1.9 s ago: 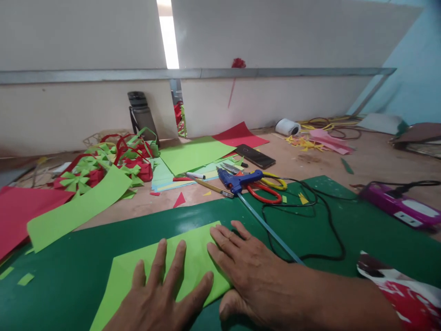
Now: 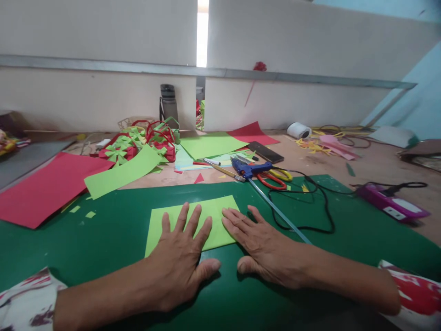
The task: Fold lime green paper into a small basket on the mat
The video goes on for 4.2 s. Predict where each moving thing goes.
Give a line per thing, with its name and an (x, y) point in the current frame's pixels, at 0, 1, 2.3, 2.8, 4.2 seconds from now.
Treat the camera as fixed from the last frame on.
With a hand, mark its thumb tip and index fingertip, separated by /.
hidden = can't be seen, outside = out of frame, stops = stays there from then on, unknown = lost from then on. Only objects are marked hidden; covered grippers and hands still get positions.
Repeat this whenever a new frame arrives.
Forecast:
left hand: (221, 260)/(214, 219) (217, 294)/(226, 244) (138, 288)/(159, 267) (139, 276)/(152, 262) (156, 291)/(170, 269)
right hand: (233, 269)/(221, 223) (250, 303)/(219, 245) (273, 270)/(251, 241) (261, 268)/(246, 240) (258, 267)/(243, 250)

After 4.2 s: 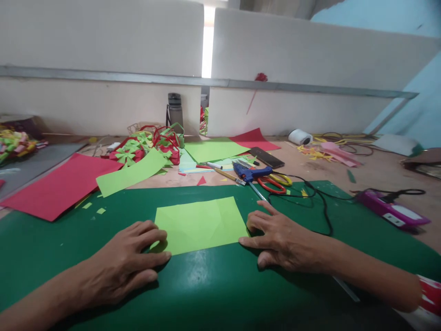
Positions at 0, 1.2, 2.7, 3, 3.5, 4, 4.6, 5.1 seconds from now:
folded lime green paper: (201, 225) (202, 224) (201, 219) (201, 163) (196, 189) (189, 185) (194, 209) (194, 210)
left hand: (160, 279)/(173, 262) (187, 241)/(184, 211) (218, 250)/(212, 220) (189, 179)/(198, 180) (183, 182)/(192, 179) (173, 204)/(188, 195) (192, 228)/(195, 218) (191, 226)/(194, 234)
right hand: (255, 264)/(241, 248) (222, 230)/(221, 202) (247, 231)/(231, 231) (244, 196)/(249, 164) (221, 206)/(227, 218) (227, 224)/(226, 226) (229, 221)/(231, 229) (227, 220)/(230, 229)

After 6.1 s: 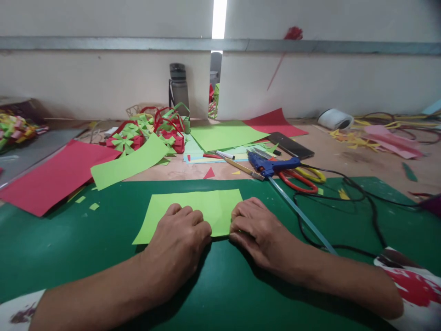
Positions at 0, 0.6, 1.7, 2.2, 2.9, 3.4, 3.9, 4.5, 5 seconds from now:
left hand: (206, 232)/(201, 245) (206, 229)/(199, 240) (203, 229)/(201, 240) (203, 227)/(199, 240) (204, 228)/(198, 238) (202, 225)/(197, 235) (203, 223)/(197, 236) (209, 230)/(214, 235) (213, 242)/(223, 239)
right hand: (232, 230)/(237, 241) (233, 225)/(245, 236) (238, 225)/(248, 233) (242, 224)/(251, 233) (243, 222)/(252, 231) (246, 223)/(255, 231) (250, 221)/(257, 232) (248, 234)/(227, 234) (249, 239)/(224, 238)

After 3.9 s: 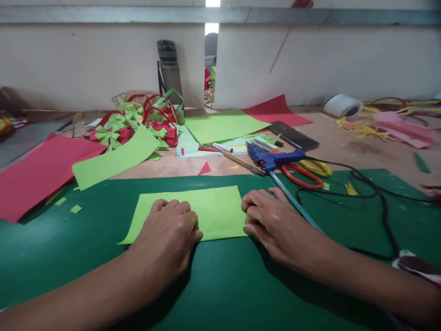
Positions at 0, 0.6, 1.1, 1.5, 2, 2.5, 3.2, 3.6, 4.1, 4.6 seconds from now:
folded lime green paper: (188, 214) (188, 213) (188, 211) (188, 214) (187, 216) (189, 215) (189, 216) (189, 215) (202, 214) (201, 214)
left hand: (197, 226)/(191, 239) (202, 235)/(209, 239) (207, 249)/(218, 243) (206, 248)/(217, 244) (203, 245)/(217, 244) (201, 243)/(220, 243) (185, 248)/(195, 250) (179, 237)/(195, 240) (190, 240)/(198, 238) (156, 232)/(146, 249)
right hand: (249, 221)/(257, 234) (246, 238)/(223, 237) (248, 243)/(220, 242) (260, 241)/(238, 241) (287, 234)/(256, 234) (264, 240)/(226, 242) (271, 237)/(240, 243) (293, 230)/(260, 236) (217, 236)/(218, 241) (212, 228)/(222, 240)

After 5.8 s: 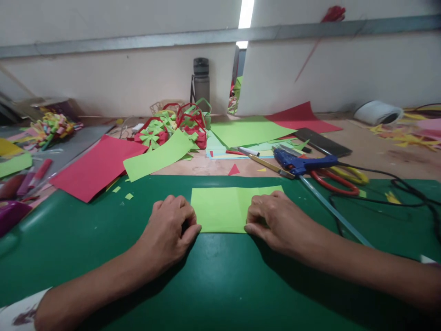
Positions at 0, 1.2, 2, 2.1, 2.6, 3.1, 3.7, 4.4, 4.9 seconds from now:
left hand: (194, 223)/(190, 230) (179, 225)/(207, 230) (197, 230)/(195, 232) (197, 225)/(193, 231) (195, 227)/(189, 235) (194, 222)/(187, 232) (192, 225)/(204, 210) (190, 226)/(239, 236) (190, 224)/(233, 237)

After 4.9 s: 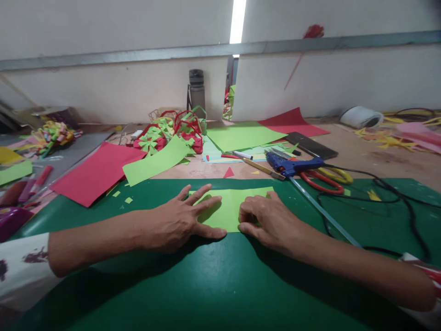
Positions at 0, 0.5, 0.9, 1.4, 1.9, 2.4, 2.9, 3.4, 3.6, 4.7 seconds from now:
left hand: (187, 225)/(228, 236) (187, 227)/(203, 235) (164, 227)/(185, 233) (209, 233)/(209, 231) (209, 228)/(221, 233) (224, 254)/(227, 245) (194, 233)/(193, 235) (190, 230)/(189, 235) (190, 231)/(189, 236) (189, 224)/(181, 238)
right hand: (242, 224)/(248, 229) (242, 224)/(247, 228) (242, 224)/(248, 227) (245, 225)/(247, 229) (292, 217)/(289, 219) (255, 234)/(261, 240) (249, 234)/(253, 230) (234, 233)/(229, 229) (216, 232)/(214, 232) (212, 222)/(219, 230)

